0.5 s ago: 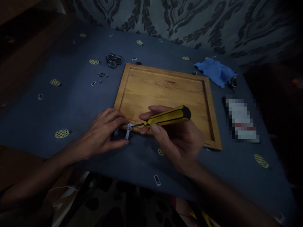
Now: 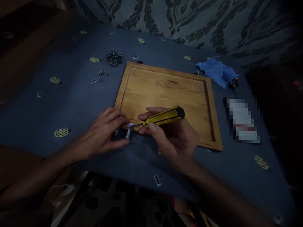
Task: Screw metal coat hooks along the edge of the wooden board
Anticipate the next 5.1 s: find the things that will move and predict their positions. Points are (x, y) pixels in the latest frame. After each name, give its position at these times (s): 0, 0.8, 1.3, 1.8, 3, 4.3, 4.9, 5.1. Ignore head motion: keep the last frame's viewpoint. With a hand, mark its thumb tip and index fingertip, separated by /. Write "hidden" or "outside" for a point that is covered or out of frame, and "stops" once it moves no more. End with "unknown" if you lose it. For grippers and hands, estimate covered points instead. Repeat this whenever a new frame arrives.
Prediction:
yellow and black screwdriver: (160, 118) (159, 118) (159, 124) (158, 125) (153, 125) (158, 123) stops
right hand: (146, 124)/(146, 112) (141, 125)/(147, 119) (140, 128)/(145, 122) (139, 132)/(137, 127) (138, 128)/(138, 123) (144, 124)/(145, 121) stops

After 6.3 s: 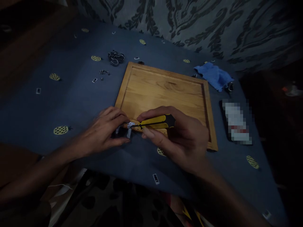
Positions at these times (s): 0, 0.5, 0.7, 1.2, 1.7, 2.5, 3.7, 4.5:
yellow and black screwdriver: (154, 123) (151, 122) (151, 122) (153, 124) (157, 122) (154, 125) (154, 124) (152, 130)
right hand: (140, 129)/(139, 119) (137, 126)/(137, 121) (138, 125)/(137, 121) (139, 127)/(139, 122) (143, 126)/(145, 120) (140, 130)/(140, 123) (138, 127)/(141, 124) (133, 129)/(143, 129)

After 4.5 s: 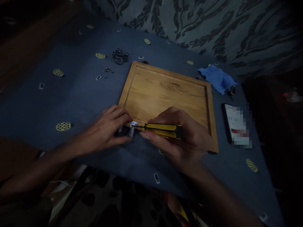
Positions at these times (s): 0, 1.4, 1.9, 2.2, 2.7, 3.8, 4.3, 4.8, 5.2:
yellow and black screwdriver: (159, 129) (165, 125) (159, 124) (160, 124) (160, 124) (171, 119) (169, 120) (170, 112) (158, 113)
left hand: (132, 136)/(133, 124) (132, 137)/(134, 124) (132, 136)/(134, 123) (132, 137)/(134, 123) (132, 137)/(133, 124) (133, 136)/(133, 122) (133, 138)/(133, 122) (123, 110)/(122, 105) (114, 95)/(112, 95)
right hand: (138, 128)/(150, 129) (145, 124)/(155, 124) (142, 131)/(143, 123) (143, 129)/(144, 126) (142, 128)/(145, 126) (152, 123)/(153, 121) (152, 123)/(152, 121) (157, 114)/(159, 117) (144, 116)/(145, 122)

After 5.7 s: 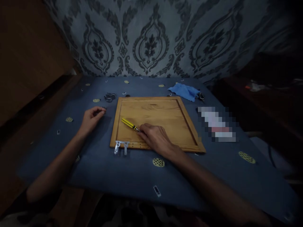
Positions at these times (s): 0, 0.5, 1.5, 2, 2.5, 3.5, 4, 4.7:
yellow and black screwdriver: (133, 126) (135, 115) stops
left hand: (106, 110)/(105, 110) (95, 100)/(94, 97) (106, 98)/(103, 95) unknown
right hand: (138, 132)/(139, 133) (143, 119)/(140, 121) (143, 127)/(140, 132) stops

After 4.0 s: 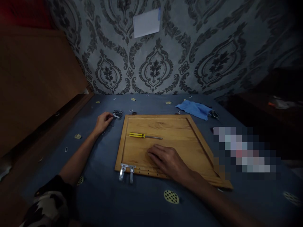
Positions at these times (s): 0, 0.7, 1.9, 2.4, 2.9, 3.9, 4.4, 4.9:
metal coat hook: (116, 116) (115, 118) (112, 119) (111, 119) (110, 119) (109, 119) (108, 119) (104, 116)

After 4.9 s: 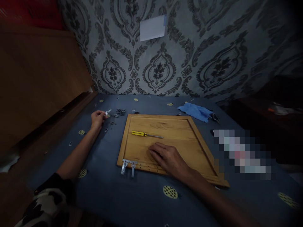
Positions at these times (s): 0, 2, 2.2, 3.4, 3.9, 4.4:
metal coat hook: (107, 114) (119, 112) (114, 121) (112, 131) (121, 138) (120, 140)
left hand: (107, 111)/(106, 109) (118, 114)/(117, 111) (113, 118)/(113, 115) (110, 133)/(109, 129) (119, 135)/(117, 135) (119, 136)/(119, 135)

